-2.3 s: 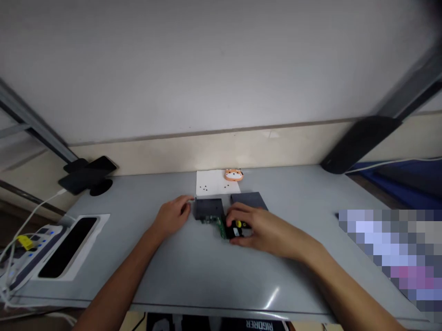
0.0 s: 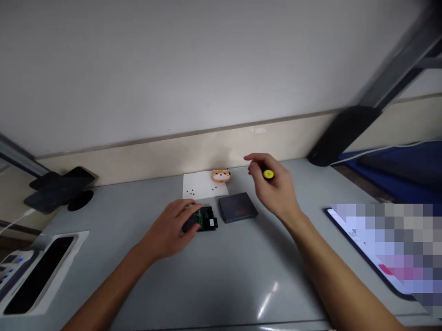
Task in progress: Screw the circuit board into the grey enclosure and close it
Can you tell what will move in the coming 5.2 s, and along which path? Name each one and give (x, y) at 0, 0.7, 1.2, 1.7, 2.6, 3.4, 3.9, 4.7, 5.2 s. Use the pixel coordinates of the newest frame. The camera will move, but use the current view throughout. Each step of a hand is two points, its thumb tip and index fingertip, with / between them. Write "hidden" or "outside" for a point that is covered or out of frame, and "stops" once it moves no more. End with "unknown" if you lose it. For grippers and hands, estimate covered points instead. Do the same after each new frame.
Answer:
black and yellow screwdriver: (266, 173) (242, 182) (244, 181) (240, 183) (238, 190) (235, 189) (232, 187) (226, 190) (226, 189)
tiny black screw: (216, 188) (216, 188) (217, 184) (207, 186) (202, 206) (202, 207) (203, 209) hidden hidden
left hand: (197, 223)/(204, 206) (208, 228)/(212, 208) (209, 227)/(213, 210) (209, 226)/(212, 210) (201, 208)/(203, 205) (198, 207)/(201, 209) (199, 211)/(202, 212) (209, 227)/(212, 207) (208, 226)/(212, 205)
right hand: (255, 164)/(246, 160) (232, 173)/(231, 179) (238, 170)/(235, 178) (246, 168)/(236, 180) (241, 170)/(234, 186) (236, 172)/(232, 187) (228, 176)/(228, 180) (219, 187)/(220, 186) (218, 189)/(220, 185)

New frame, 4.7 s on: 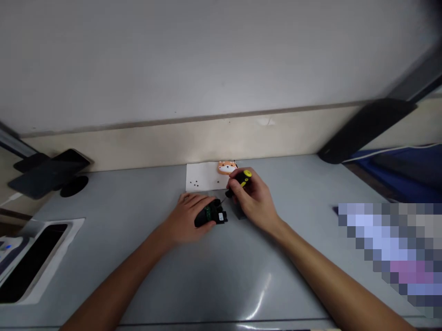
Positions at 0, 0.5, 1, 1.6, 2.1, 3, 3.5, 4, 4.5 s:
left hand: (213, 221)/(218, 200) (212, 220)/(218, 198) (212, 220)/(217, 199) (213, 220)/(217, 204) (213, 221)/(216, 206) (213, 220)/(216, 205) (212, 221)/(216, 205) (212, 220)/(217, 207) (212, 220)/(217, 211)
right hand: (230, 180)/(231, 178) (229, 181)/(230, 178) (225, 184)/(228, 181) (219, 188)/(215, 183) (221, 188)/(217, 180) (219, 190)/(216, 181) (220, 191)/(218, 182) (220, 185)/(221, 185) (229, 180)/(225, 180)

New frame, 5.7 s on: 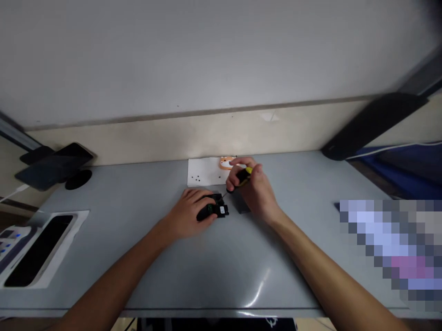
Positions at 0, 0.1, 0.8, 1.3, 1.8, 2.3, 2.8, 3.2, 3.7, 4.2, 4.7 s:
right hand: (252, 163)/(234, 168) (247, 163)/(231, 165) (245, 163)/(240, 172) (247, 161)/(235, 169) (255, 155)/(238, 164) (245, 162)/(239, 171) (244, 169)/(247, 180) (242, 168)/(231, 176) (246, 163)/(225, 170) (250, 161)/(230, 164) (245, 163)/(231, 162)

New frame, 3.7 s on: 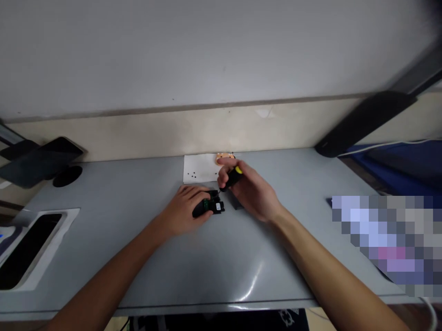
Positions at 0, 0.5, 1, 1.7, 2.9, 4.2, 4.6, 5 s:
black and yellow screwdriver: (232, 177) (235, 173) (234, 173) (233, 176) (244, 168) (242, 163) (233, 169) (233, 168)
tiny black screw: (215, 173) (215, 173) (215, 173) (215, 173) (215, 173) (208, 176) (197, 185) (195, 186)
left hand: (209, 210)/(212, 201) (210, 210)/(213, 202) (210, 209)/(213, 202) (210, 210)/(213, 203) (211, 211)/(214, 202) (196, 189)/(199, 184) (194, 187)/(197, 186) (193, 186)/(196, 186)
right hand: (243, 159)/(222, 167) (247, 157)/(226, 160) (242, 159)/(228, 158) (243, 160)/(230, 163) (242, 158)/(241, 161) (245, 157)/(243, 156) (236, 165)/(234, 161) (238, 164)/(235, 161)

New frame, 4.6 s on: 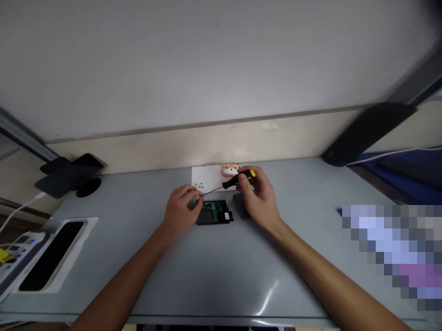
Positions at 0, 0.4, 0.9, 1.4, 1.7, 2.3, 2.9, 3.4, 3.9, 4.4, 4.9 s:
black and yellow screwdriver: (237, 179) (236, 179) (237, 179) (231, 183) (230, 184) (229, 183) (228, 186) (228, 187) (228, 187) (215, 180) (213, 183)
left hand: (201, 197)/(203, 196) (200, 196)/(202, 196) (200, 200)/(205, 196) (192, 199)/(200, 200) (194, 202)/(204, 204) stops
right hand: (239, 176)/(237, 172) (240, 175)/(238, 172) (241, 173)/(238, 172) (233, 179)/(231, 176) (232, 181)/(230, 178) (228, 182)/(229, 177) (225, 188)/(226, 182) (223, 190)/(225, 183) (224, 189)/(226, 182) (209, 180)/(211, 179) (207, 173)/(214, 181)

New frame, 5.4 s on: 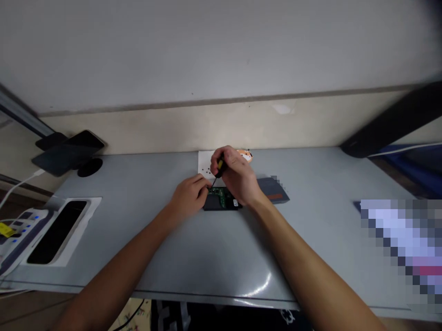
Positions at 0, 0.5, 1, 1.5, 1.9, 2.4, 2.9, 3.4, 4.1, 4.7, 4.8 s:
grey enclosure cover: (271, 190) (271, 190) (271, 190) (271, 190) (271, 190) (271, 190) (271, 190) (271, 190) (265, 192) (252, 196) (251, 197)
black and yellow screwdriver: (221, 167) (223, 164) (227, 161) (228, 162) (230, 165) (229, 166) (227, 164) (233, 157) (289, 200) (272, 201) (273, 204)
left hand: (204, 187)/(212, 189) (204, 187)/(211, 190) (204, 187)/(211, 190) (204, 187)/(211, 191) (204, 187)/(211, 190) (204, 187)/(210, 191) (204, 187)/(211, 191) (204, 188)/(212, 190) (209, 211)/(219, 187) (215, 208)/(218, 183) (216, 209)/(219, 183)
right hand: (226, 148)/(217, 161) (233, 144)/(218, 153) (238, 142)/(221, 146) (236, 143)/(216, 149) (225, 150)/(230, 157) (231, 149)/(231, 156) (237, 144)/(226, 152) (230, 149)/(226, 151) (277, 208)/(265, 186) (263, 214)/(253, 192) (262, 212)/(253, 192)

